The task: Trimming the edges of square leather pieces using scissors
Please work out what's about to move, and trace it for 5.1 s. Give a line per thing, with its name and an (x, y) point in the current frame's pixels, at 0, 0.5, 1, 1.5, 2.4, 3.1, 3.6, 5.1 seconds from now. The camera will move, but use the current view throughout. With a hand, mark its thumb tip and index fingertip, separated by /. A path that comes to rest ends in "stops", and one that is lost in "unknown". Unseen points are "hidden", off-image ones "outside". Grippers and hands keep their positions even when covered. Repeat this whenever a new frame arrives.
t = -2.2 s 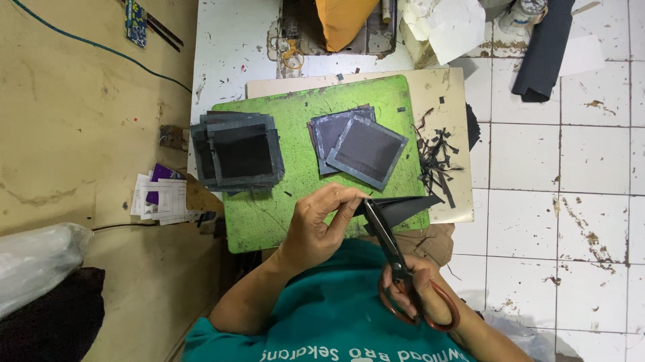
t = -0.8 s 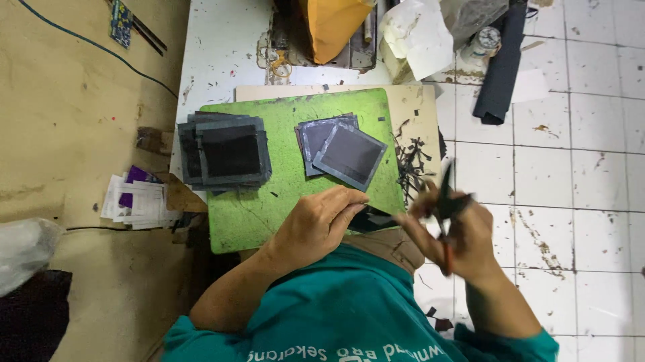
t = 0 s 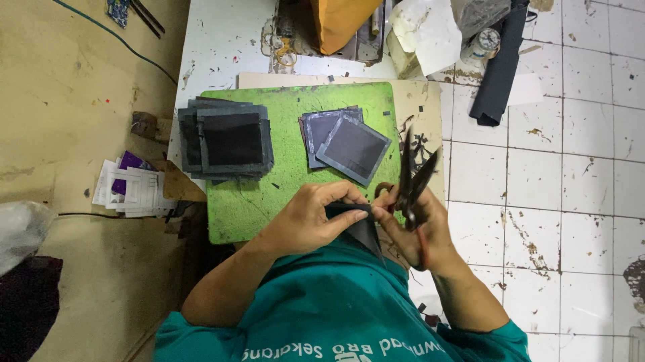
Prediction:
large scissors with red-brown handles: (407, 203) (408, 204) (395, 238) (396, 249) (419, 217) (407, 196) (395, 194) (442, 235)
dark square leather piece: (358, 227) (356, 240) (359, 235) (361, 235) (366, 221) (359, 232) (353, 222) (238, 150)
left hand: (365, 212)/(366, 204) (358, 209)/(364, 197) (362, 204)/(359, 197) (362, 206)/(360, 197) (355, 187)/(364, 188) (363, 213)/(368, 206) (354, 202)/(356, 198) (348, 159)/(327, 128)
right hand: (369, 210)/(383, 198) (366, 212)/(381, 203) (390, 243)/(388, 225) (379, 247)/(372, 241) (380, 224)/(394, 212) (370, 202)/(385, 191) (358, 210)/(374, 193) (456, 236)/(422, 238)

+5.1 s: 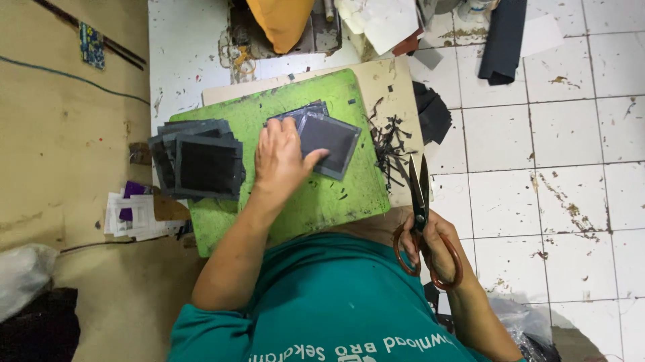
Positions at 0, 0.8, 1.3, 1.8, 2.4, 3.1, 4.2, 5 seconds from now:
large scissors with red-brown handles: (420, 221) (386, 175) (335, 196) (321, 202) (322, 211) (328, 208) (327, 245) (331, 236)
dark square leather piece: (328, 144) (319, 192) (303, 173) (300, 176) (296, 176) (297, 177) (301, 157) (294, 159)
left hand: (321, 156)/(293, 129) (289, 211)/(289, 206) (303, 206)/(307, 199) (305, 214)/(307, 208) (294, 205)/(304, 218) (303, 213)/(308, 217) (288, 195)/(296, 200) (290, 196)/(295, 199)
right hand: (432, 221)/(403, 226) (349, 188)/(364, 176) (301, 205)/(320, 190) (303, 207)/(310, 200) (304, 214)/(312, 206) (311, 209)/(317, 203) (339, 236)/(320, 261) (337, 235)/(320, 250)

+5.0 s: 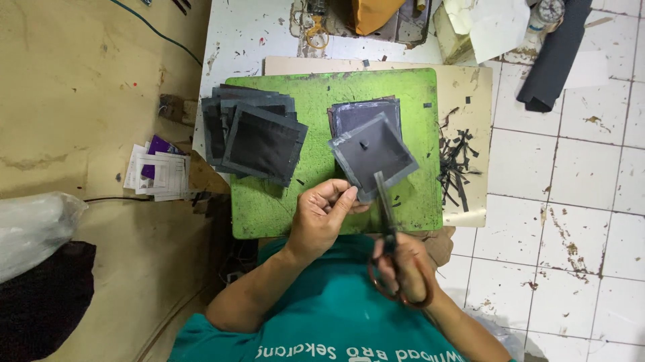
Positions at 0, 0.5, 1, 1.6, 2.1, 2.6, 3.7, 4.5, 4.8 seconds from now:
large scissors with red-brown handles: (391, 244) (495, 183) (489, 204) (435, 197) (427, 197) (402, 207) (409, 214) (402, 214) (394, 213)
dark square leather piece: (373, 156) (451, 150) (434, 206) (404, 225) (392, 185) (390, 182) (392, 188) stops
left hand: (356, 193)/(359, 197) (406, 203)/(402, 174) (403, 193)/(410, 176) (380, 204)/(384, 194) (363, 185)/(365, 174) (369, 201)/(373, 188) (375, 200)/(381, 195) stops
right hand: (403, 247)/(373, 255) (448, 174)/(477, 166) (448, 213)/(460, 205) (413, 220)/(411, 210) (400, 181)/(415, 178) (376, 196)/(388, 197) (385, 200)/(396, 206) (380, 205)/(383, 202) (381, 208)/(382, 201)

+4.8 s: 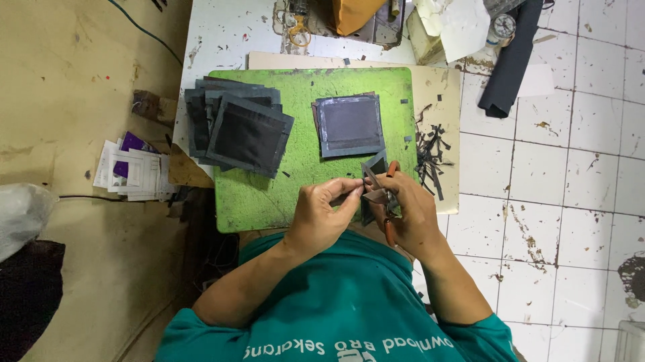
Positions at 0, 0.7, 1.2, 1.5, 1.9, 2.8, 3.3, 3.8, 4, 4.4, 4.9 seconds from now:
large scissors with red-brown handles: (380, 197) (380, 195) (393, 196) (401, 190) (399, 193) (433, 207) (413, 254) (407, 252) (413, 252) (409, 255) (411, 249)
dark square leather piece: (374, 175) (373, 173) (374, 170) (374, 171) (378, 166) (362, 159) (376, 165) (380, 163) stops
left hand: (358, 188)/(367, 184) (359, 189)/(366, 183) (362, 185)/(368, 180) (362, 185)/(370, 180) (363, 187)/(373, 181) (344, 187)/(342, 177) (375, 209)/(377, 197) (374, 196)/(378, 193) (373, 198)/(377, 194) (375, 199)/(378, 196) (378, 196)/(379, 193)
right hand: (367, 194)/(369, 186) (365, 193)/(368, 186) (369, 183)/(382, 186) (372, 182)/(386, 181) (375, 185)/(390, 189) (398, 213)/(406, 203) (436, 251)/(397, 269) (427, 241)/(391, 269) (437, 240)/(398, 266) (432, 244)/(395, 271) (433, 246)/(398, 267)

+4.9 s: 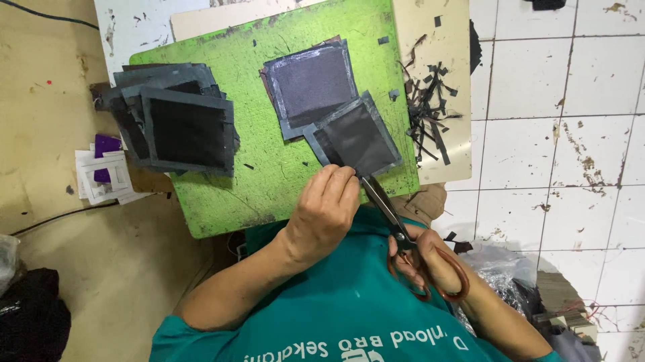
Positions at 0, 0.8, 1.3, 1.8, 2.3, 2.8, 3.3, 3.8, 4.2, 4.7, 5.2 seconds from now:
large scissors with red-brown handles: (402, 237) (456, 203) (418, 158) (383, 193) (355, 212) (355, 212) (358, 202) (360, 203) (345, 204) (355, 189) (339, 197)
dark square leather piece: (354, 138) (351, 142) (348, 130) (306, 160) (305, 164) (313, 168) (311, 168) (317, 167) (314, 167) (311, 173) (320, 164)
left hand: (355, 181)/(356, 177) (348, 187)/(351, 183) (327, 194)/(321, 192) (309, 196)/(319, 203) (317, 204)/(325, 211) (321, 210)/(328, 215) (308, 206)/(319, 215) (318, 202)/(325, 211) (309, 215)/(319, 217) (306, 206)/(315, 210) (307, 212)/(317, 218)
right hand: (425, 236)/(390, 255) (457, 213)/(430, 214) (371, 157)/(395, 148) (335, 196)/(364, 191) (333, 203)/(339, 202) (334, 208)/(344, 202) (325, 200)/(333, 190) (334, 193)/(348, 195) (332, 205)/(328, 192) (324, 197)/(331, 188) (337, 204)/(329, 190)

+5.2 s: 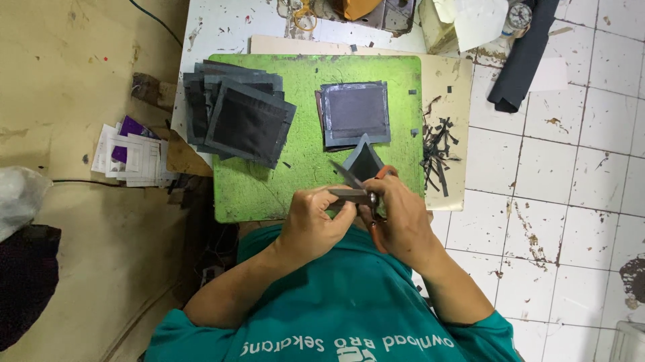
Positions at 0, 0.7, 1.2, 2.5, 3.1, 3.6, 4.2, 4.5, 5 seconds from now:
large scissors with red-brown handles: (369, 198) (396, 185) (375, 197) (392, 183) (380, 196) (390, 192) (364, 245) (364, 241) (361, 232)
dark square leather piece: (363, 165) (369, 167) (370, 164) (368, 171) (368, 169) (370, 169) (368, 143) stops
left hand: (349, 199)/(355, 207) (353, 198)/(359, 202) (363, 193)/(364, 196) (357, 187)/(362, 184) (350, 182)/(358, 185) (352, 176)/(358, 181) (320, 139)/(323, 140) stops
right hand: (364, 205)/(364, 189) (368, 187)/(380, 180) (363, 194)/(369, 185) (364, 184)/(376, 175) (364, 184)/(374, 180) (368, 178)/(384, 178) (392, 245)/(349, 257) (393, 240)/(350, 255) (384, 234)/(343, 243)

